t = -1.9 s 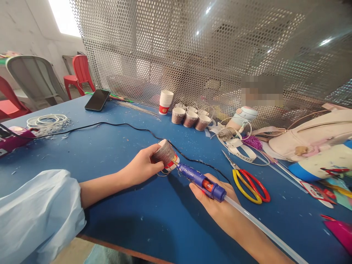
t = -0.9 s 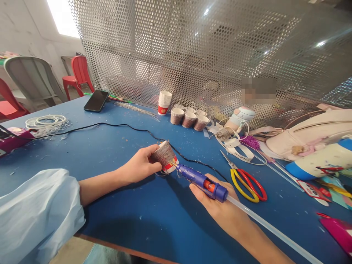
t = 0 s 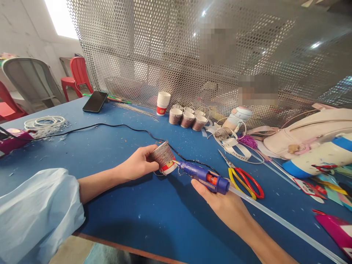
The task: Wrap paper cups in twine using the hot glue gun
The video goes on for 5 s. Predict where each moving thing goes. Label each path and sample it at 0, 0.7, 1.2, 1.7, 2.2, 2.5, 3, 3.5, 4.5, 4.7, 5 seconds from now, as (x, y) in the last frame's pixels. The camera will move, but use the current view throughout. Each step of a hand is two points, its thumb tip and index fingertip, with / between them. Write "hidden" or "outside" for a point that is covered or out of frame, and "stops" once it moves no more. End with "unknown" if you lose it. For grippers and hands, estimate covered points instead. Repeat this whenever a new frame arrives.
twine-wrapped red and white paper cup: (164, 158) (164, 158) (165, 157) (153, 143) (154, 144) (152, 143) (155, 146) (156, 149) (158, 152) stops
blue hot glue gun: (204, 177) (205, 175) (209, 172) (197, 142) (186, 137) stops
left hand: (159, 166)/(162, 161) (158, 167)/(162, 160) (158, 166)/(165, 157) (152, 149)/(155, 143) (152, 150)/(154, 145) (152, 148)/(154, 142) (156, 149)/(155, 145) (157, 153)/(158, 149) (157, 156)/(158, 153) (155, 157)/(158, 153) (154, 158)/(158, 153)
right hand: (193, 181)/(200, 190) (194, 179)/(203, 193) (198, 174)/(210, 191) (189, 143)/(189, 150) (179, 137)/(183, 139) (189, 141)/(192, 146) (164, 154)/(165, 153) (165, 153)/(164, 157) (167, 151)/(165, 155) (169, 150)/(167, 154) (173, 148)/(171, 151)

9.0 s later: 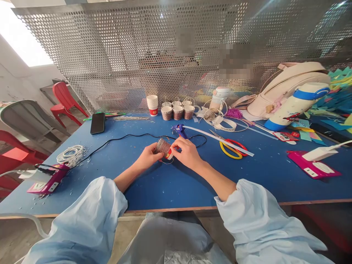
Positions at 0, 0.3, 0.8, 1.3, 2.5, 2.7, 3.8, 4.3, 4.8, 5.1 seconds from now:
twine-wrapped red and white paper cup: (164, 148) (165, 148) (164, 147) (160, 143) (162, 146) (160, 144) (156, 141) stops
blue hot glue gun: (179, 131) (179, 131) (179, 131) (179, 131) (182, 130) (193, 121) (177, 145) (178, 145) stops
left hand: (165, 154)/(166, 151) (165, 155)/(166, 151) (164, 154)/(165, 149) (158, 143)/(160, 143) (161, 146)/(166, 145) (158, 148)/(163, 145) (156, 146)/(160, 144) (156, 147)/(160, 145) (155, 149)/(160, 146) (154, 149)/(158, 147)
right hand: (173, 146)/(172, 150) (173, 147)/(173, 151) (172, 146)/(172, 150) (171, 147)/(173, 151) (182, 136)/(182, 133) (187, 132)/(187, 130) (174, 149)/(182, 151) (175, 150)/(182, 152) (176, 150)/(185, 152) (176, 149)/(186, 152)

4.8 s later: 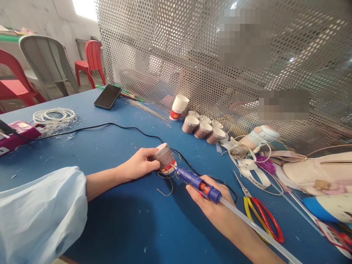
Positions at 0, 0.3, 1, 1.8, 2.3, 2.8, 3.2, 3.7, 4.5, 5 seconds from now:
twine-wrapped red and white paper cup: (165, 158) (165, 160) (165, 161) (165, 161) (166, 159) (165, 162) (165, 159) (165, 157) (168, 162) (168, 169)
blue hot glue gun: (199, 184) (200, 185) (205, 178) (204, 181) (197, 188) (206, 173) (209, 160) (209, 161) (211, 164) (211, 164)
left hand: (160, 166)/(167, 165) (158, 166)/(165, 165) (157, 167)/(168, 164) (158, 167)/(166, 164) (160, 167)/(167, 164) (157, 168)/(167, 166) (160, 165)/(164, 164) (163, 161)/(164, 160) (164, 171)/(154, 174) (165, 178)/(161, 181)
right hand: (189, 185)/(199, 195) (190, 185)/(202, 197) (195, 184)/(199, 186) (194, 184)/(199, 191) (187, 190)/(200, 200) (195, 175)/(204, 186) (202, 160)/(200, 168) (208, 168)/(210, 168) (176, 175)/(178, 178) (184, 176)/(182, 183)

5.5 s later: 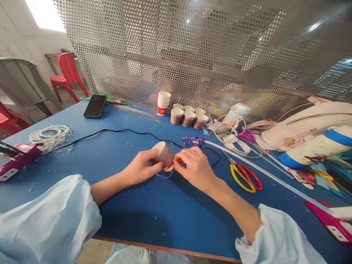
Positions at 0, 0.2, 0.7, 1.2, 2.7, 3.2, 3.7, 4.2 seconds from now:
left hand: (161, 164)/(161, 165) (160, 165)/(161, 166) (162, 163)/(166, 160) (166, 164)/(164, 166) (164, 168)/(168, 164) (166, 167)/(169, 165) stops

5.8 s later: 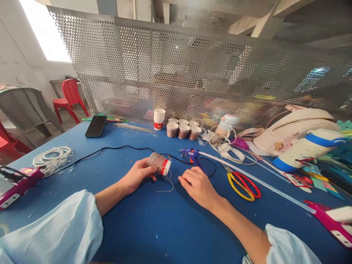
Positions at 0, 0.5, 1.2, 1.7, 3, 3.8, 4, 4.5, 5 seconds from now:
blue hot glue gun: (192, 155) (192, 155) (192, 155) (192, 155) (200, 162) (188, 182) (188, 182) (188, 185) (190, 182)
left hand: (160, 168)/(162, 164) (161, 167)/(163, 168) (159, 167)/(160, 169) (157, 167)/(157, 169) (160, 170)/(160, 171) (159, 174)/(161, 173) (159, 174)/(163, 172) (156, 176)/(164, 170) (154, 177)/(161, 172)
right hand: (180, 176)/(184, 185) (182, 177)/(186, 188) (183, 181)/(185, 192) (187, 176)/(193, 187) (195, 168)/(197, 168) (183, 186)/(187, 186) (183, 186)/(187, 187) stops

